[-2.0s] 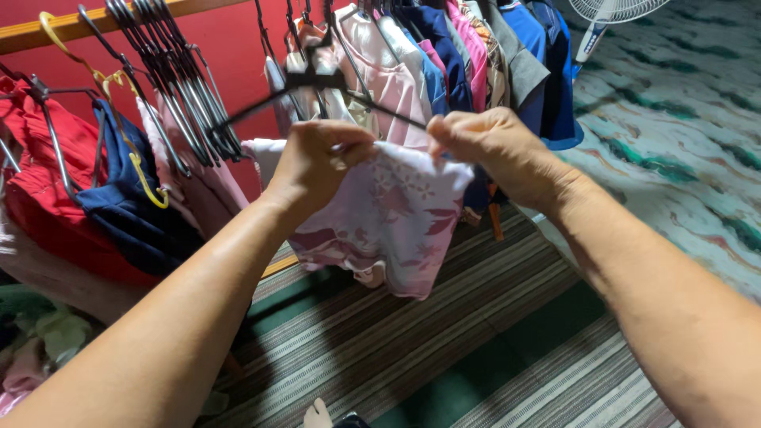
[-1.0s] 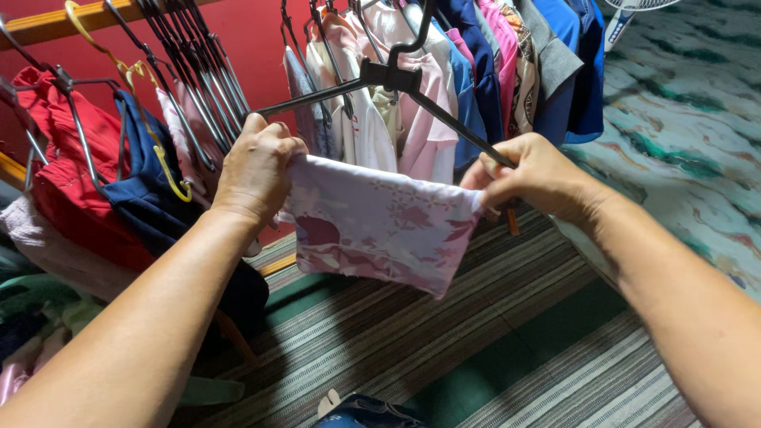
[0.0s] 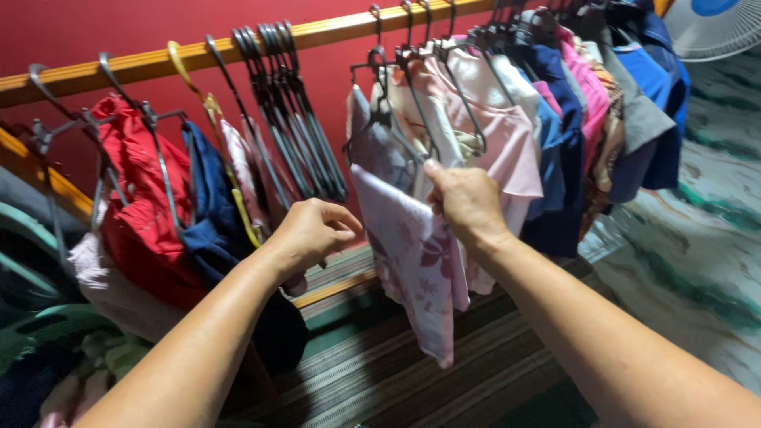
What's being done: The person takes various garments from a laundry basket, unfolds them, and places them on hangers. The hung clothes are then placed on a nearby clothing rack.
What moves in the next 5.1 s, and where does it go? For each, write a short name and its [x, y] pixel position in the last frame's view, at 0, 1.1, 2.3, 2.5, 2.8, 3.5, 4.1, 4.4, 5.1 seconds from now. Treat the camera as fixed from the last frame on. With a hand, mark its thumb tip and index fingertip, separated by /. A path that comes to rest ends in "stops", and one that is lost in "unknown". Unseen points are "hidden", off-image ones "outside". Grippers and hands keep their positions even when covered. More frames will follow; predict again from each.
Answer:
pink floral shorts: [410, 256] [259, 229] stops
black plastic hanger: [382, 121] [265, 100] stops
navy blue shorts: hidden [41, 379] [41, 379] [41, 379] [41, 379] [44, 388] [41, 407] [66, 408] [243, 390]
left hand: [351, 236]/[358, 232] [303, 305]/[307, 296] outside outside outside [120, 397]/[112, 387] outside/[155, 413] outside/[171, 417] [212, 365]/[222, 358]
right hand: [430, 163]/[432, 201] [405, 208]/[422, 202] outside outside outside outside [114, 397]/[154, 366] [170, 390]/[183, 376] [270, 358]/[259, 353]

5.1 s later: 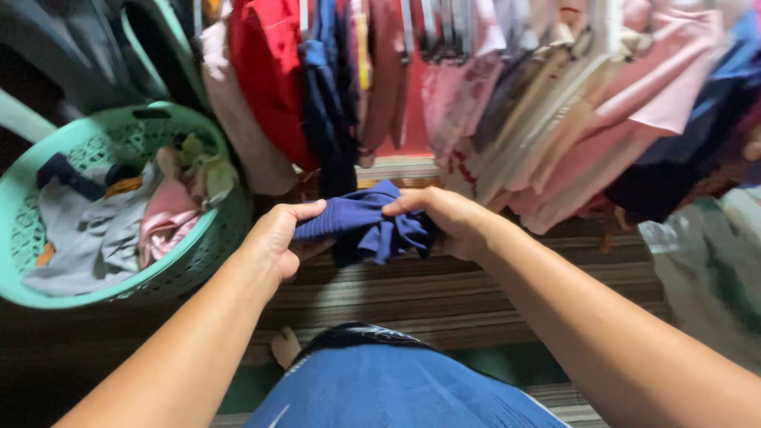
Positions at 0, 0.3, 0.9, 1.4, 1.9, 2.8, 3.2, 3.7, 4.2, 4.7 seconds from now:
navy blue shorts: [366, 224] [429, 230] [402, 190] [414, 187] [436, 188] [398, 158] [390, 144] [403, 145] [426, 164] [496, 137]
black plastic hanger: hidden hidden hidden hidden hidden hidden hidden outside [523, 17] outside
bunch of black hangers: [442, 30] [442, 30] [442, 30] [442, 30] [442, 30] [442, 30] outside outside stops
left hand: [323, 203]/[330, 203] [394, 166]/[406, 149] [394, 98]/[413, 90] [359, 117]/[354, 93] [424, 126]/[439, 113] [404, 117]/[408, 114] [393, 107]/[401, 100] [409, 105]/[413, 103] [419, 85]/[418, 100] [480, 31]/[491, 27]
right hand: [387, 211]/[372, 206] [462, 226]/[460, 218] [448, 198]/[439, 173] [469, 149]/[464, 146] [445, 145]/[434, 99] [479, 19]/[499, 10] [413, 15]/outside [474, 1]/[464, 6] [532, 90]/[531, 99] [546, 117]/[556, 124]

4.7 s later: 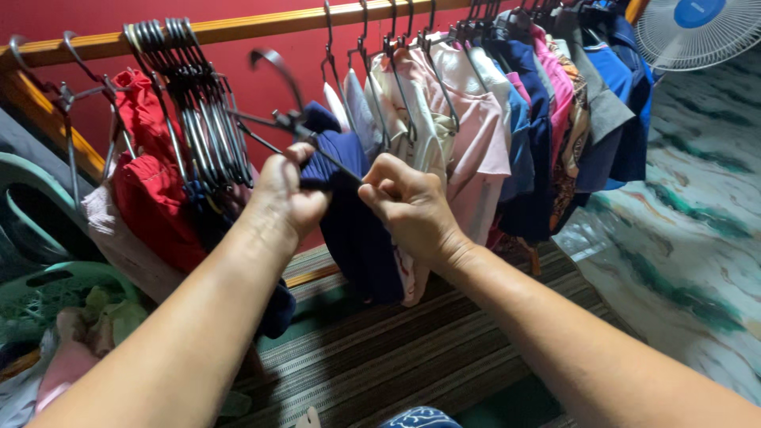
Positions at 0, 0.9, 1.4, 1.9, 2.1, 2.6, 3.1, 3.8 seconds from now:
navy blue shorts: [354, 208] [367, 226] [344, 223] [344, 237] [364, 235] [346, 245] [363, 242] [355, 241]
black plastic hanger: [294, 126] [337, 80] [357, 98] [348, 86] [341, 83] [281, 143] [364, 81] [356, 88]
left hand: [313, 138]/[320, 133] [340, 158]/[342, 161] [298, 115]/[297, 117] [256, 140]/[262, 123] [341, 170]/[331, 168] [381, 147]/[388, 144] [294, 166]/[299, 158] [405, 201]/[404, 189]
right hand: [362, 192]/[371, 194] [390, 189]/[405, 154] [421, 206]/[428, 188] [418, 182]/[430, 166] [411, 171]/[419, 157] [378, 177]/[373, 166] [432, 141]/[436, 139] [414, 139]/[426, 151]

